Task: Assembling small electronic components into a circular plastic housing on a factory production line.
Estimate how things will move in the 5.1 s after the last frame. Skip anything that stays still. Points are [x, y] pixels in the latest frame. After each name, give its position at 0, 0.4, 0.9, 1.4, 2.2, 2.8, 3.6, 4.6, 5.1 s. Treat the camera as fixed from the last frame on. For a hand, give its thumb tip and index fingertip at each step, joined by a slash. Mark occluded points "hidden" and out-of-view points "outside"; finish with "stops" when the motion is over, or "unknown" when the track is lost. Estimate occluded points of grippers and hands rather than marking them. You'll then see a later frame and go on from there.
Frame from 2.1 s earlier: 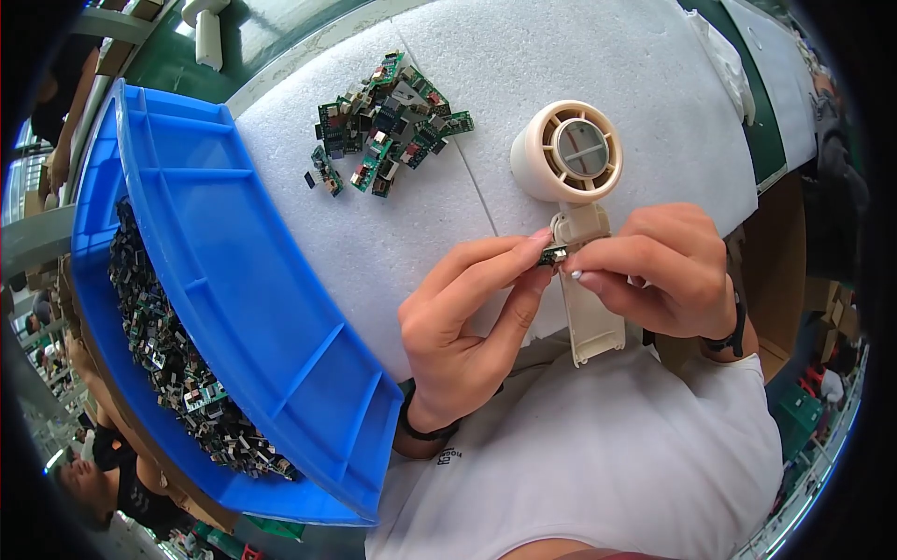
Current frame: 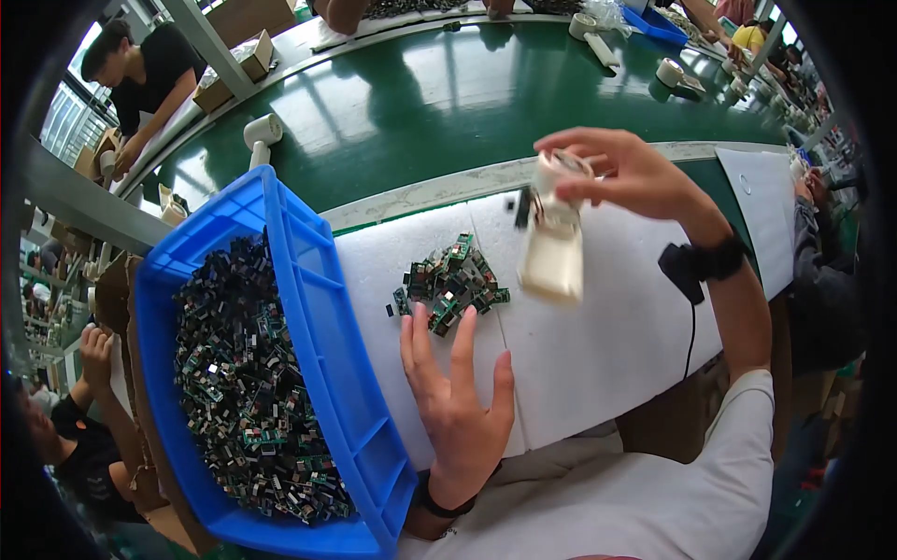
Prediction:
cream handheld fan housing: [556, 213] [288, 167] stops
cream handheld fan housing: [589, 34] [589, 34] [589, 34] [589, 34] [589, 34] [589, 34] [589, 34] [496, 29] [487, 62]
small green circuit board: [523, 207] [289, 151] stops
small green circuit board: hidden hidden [464, 327] [466, 336] [472, 340] [459, 355] [478, 357] [500, 349] [504, 350]
left hand: [502, 357]/[483, 318] [494, 364]/[479, 328] [494, 370]/[493, 349] [488, 363]/[494, 344] [490, 365]/[496, 342] [471, 377]/[487, 362] [483, 378]/[505, 354] [512, 379]/[526, 348] [508, 385]/[518, 356]
right hand: [568, 205]/[548, 159] [529, 97]/[518, 109] stops

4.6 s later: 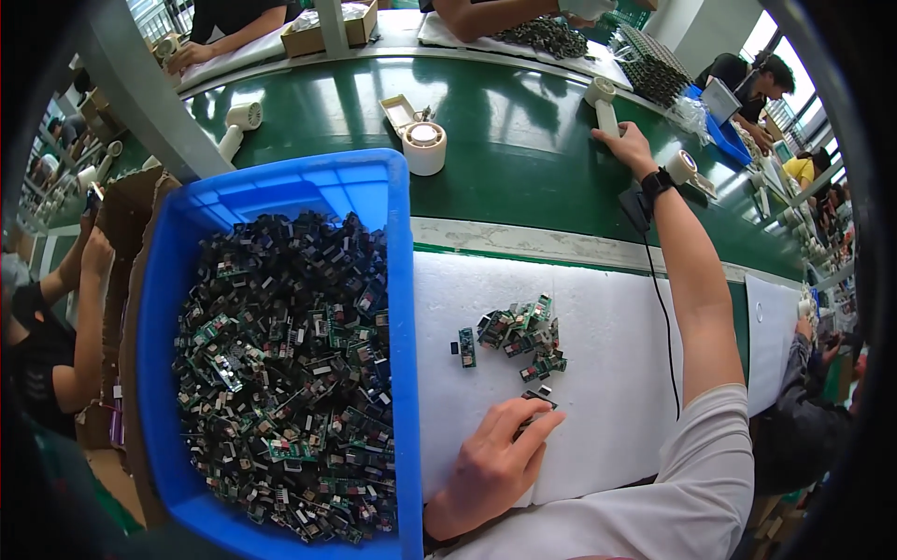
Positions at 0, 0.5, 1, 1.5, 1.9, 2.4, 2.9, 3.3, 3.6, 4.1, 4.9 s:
cream handheld fan housing: [603, 102] [596, 136] [632, 323] [613, 365] [614, 354] stops
small green circuit board: [534, 409] [537, 410] [539, 412] [535, 409] [536, 412] [546, 407] [570, 415] [563, 421] [560, 414] [556, 405] [575, 420]
left hand: [531, 437]/[558, 415] [526, 441]/[549, 419] [527, 437]/[546, 425] [536, 432]/[544, 416] [539, 419]/[540, 402] [549, 421]/[550, 391] [566, 429]/[571, 400] [561, 432]/[568, 406] [561, 429]/[565, 402] [548, 419]/[554, 387] [557, 435]/[576, 406]
right hand: [596, 128]/[618, 129] [641, 139]/[624, 152] [652, 386]/[639, 374] [592, 406]/[594, 384] [579, 392]/[576, 381] [577, 391]/[576, 382] [578, 402]/[572, 391] [577, 402]/[573, 390] [579, 394]/[573, 384] [591, 405]/[593, 400] [592, 422]/[598, 414]

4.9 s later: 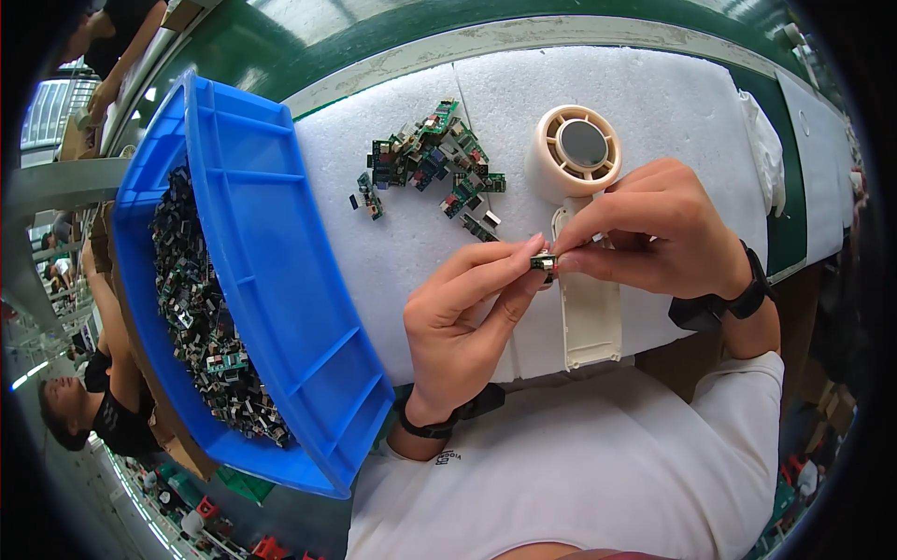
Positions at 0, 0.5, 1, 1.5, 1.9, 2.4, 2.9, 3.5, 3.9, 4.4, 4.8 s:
cream handheld fan housing: [577, 189] [577, 189] [577, 189] [577, 189] [577, 189] [577, 189] [577, 189] [593, 186] outside stops
small green circuit board: [542, 262] [542, 259] [535, 252] [546, 261] [553, 239] [543, 253] [545, 232] [544, 239] [568, 64] outside outside
left hand: [531, 285]/[537, 241] [527, 283]/[536, 240] [527, 279]/[527, 230] [534, 279]/[533, 236] [533, 263]/[540, 227] [532, 274]/[540, 258] [538, 254]/[540, 223] [519, 263]/[521, 230] [504, 270]/[500, 241] [511, 292]/[518, 285] [493, 268]/[502, 260]
right hand: [571, 263]/[574, 250] [566, 264]/[567, 247] [578, 267]/[572, 252] [579, 264]/[574, 258] [586, 243]/[574, 233] [558, 264]/[564, 250] [556, 245]/[563, 240] [580, 158]/[525, 72] outside outside outside

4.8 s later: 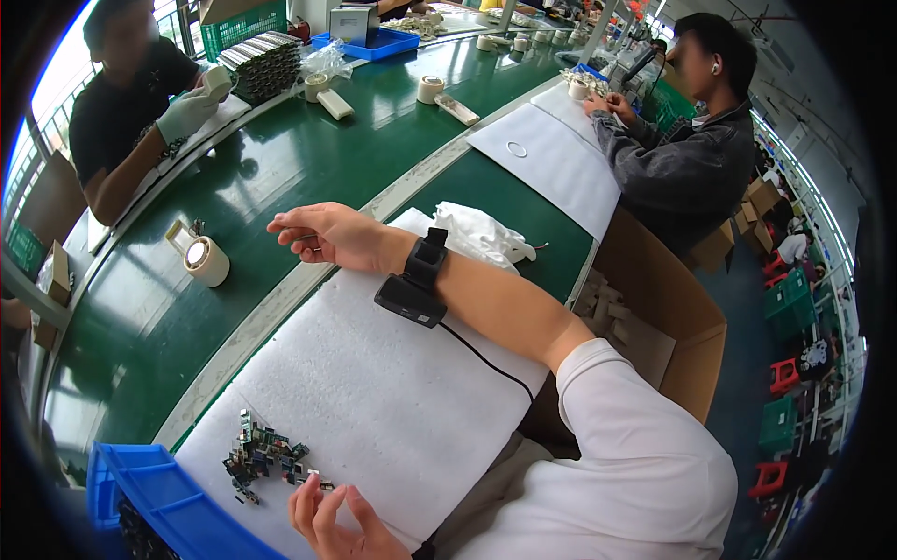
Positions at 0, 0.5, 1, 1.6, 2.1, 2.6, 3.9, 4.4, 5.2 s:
cream handheld fan housing: [324, 94] [324, 94] [324, 94] [324, 94] [324, 94] [324, 94] [252, 166] [381, 354] [379, 403]
small green circuit board: [321, 484] [318, 480] [353, 483] [357, 475] [356, 476] [356, 475] hidden [356, 476] [390, 500]
small green circuit board: hidden [293, 472] [312, 473] stops
left hand: [341, 494]/[337, 490] [364, 490]/[346, 488] [367, 485]/[360, 478] [377, 483]/[370, 478] [378, 484]/[369, 477] [379, 484]/[370, 477] [392, 474]/[381, 467] [390, 485]/[377, 471] [413, 484]/[386, 487]

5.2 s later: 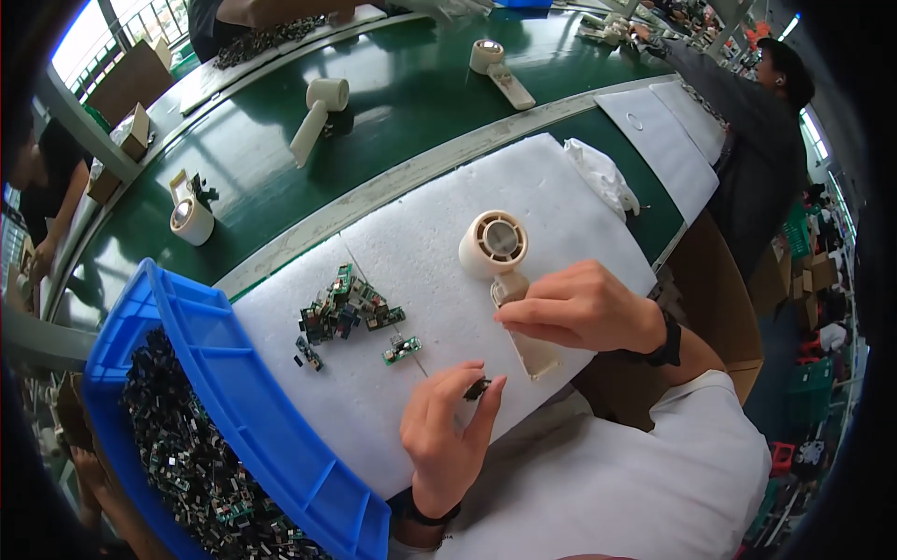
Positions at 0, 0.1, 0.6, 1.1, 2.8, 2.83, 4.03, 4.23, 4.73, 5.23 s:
cream handheld fan housing: [505, 277] [500, 321] stops
small green circuit board: [476, 388] [473, 393] [462, 369] [488, 362] stops
left hand: [497, 381]/[475, 374] [496, 386]/[472, 381] [473, 375]/[457, 355] [483, 377]/[476, 346] [473, 383]/[470, 353] stops
right hand: [520, 330]/[509, 319] [520, 352]/[510, 340] [494, 368]/[489, 358] [515, 360]/[508, 352] [525, 375]/[518, 368] [524, 378]/[516, 374] [515, 355]/[508, 347] [517, 359]/[514, 352] [514, 362]/[512, 355] [505, 348]/[512, 339]

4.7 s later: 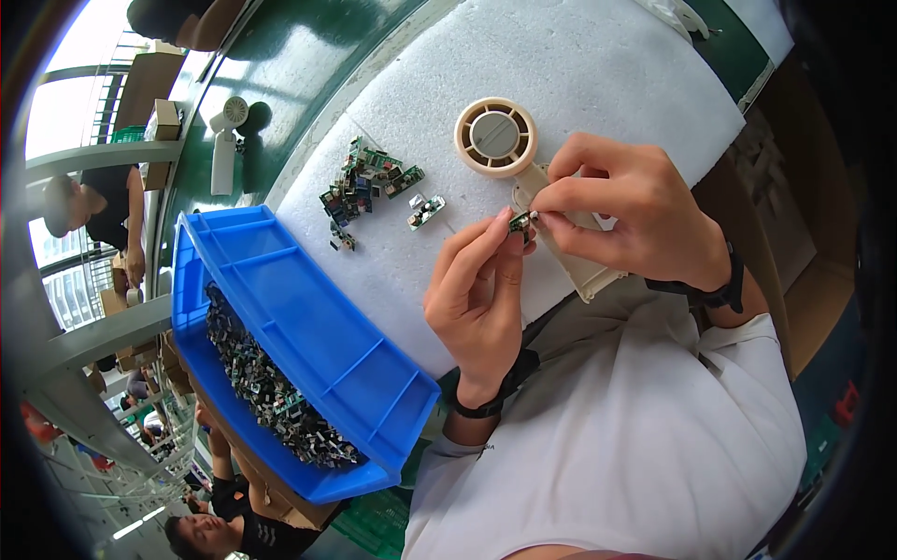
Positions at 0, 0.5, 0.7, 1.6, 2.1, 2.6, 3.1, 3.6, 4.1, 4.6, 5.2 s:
small green circuit board: [520, 223] [516, 217] [516, 204] [541, 199] [529, 206] [523, 206] [539, 212] [536, 219] [536, 222] [528, 223] [541, 209]
left hand: [515, 248]/[505, 211] [513, 242]/[499, 206] [512, 232]/[497, 196] [533, 224]/[524, 190] [517, 230]/[510, 196] [517, 231]/[510, 197] [522, 236]/[522, 205] [525, 240]/[518, 213] [527, 249]/[520, 221] [521, 249]/[510, 222] [531, 241]/[520, 215]
right hand: [554, 220]/[546, 212] [543, 203]/[542, 192] [540, 194]/[543, 181] [563, 163]/[555, 152] [563, 207]/[540, 192] [552, 209]/[534, 191] [563, 209]/[544, 202] [557, 224]/[545, 214] [541, 237]/[541, 224] [539, 229]/[529, 188] [555, 219]/[553, 180]

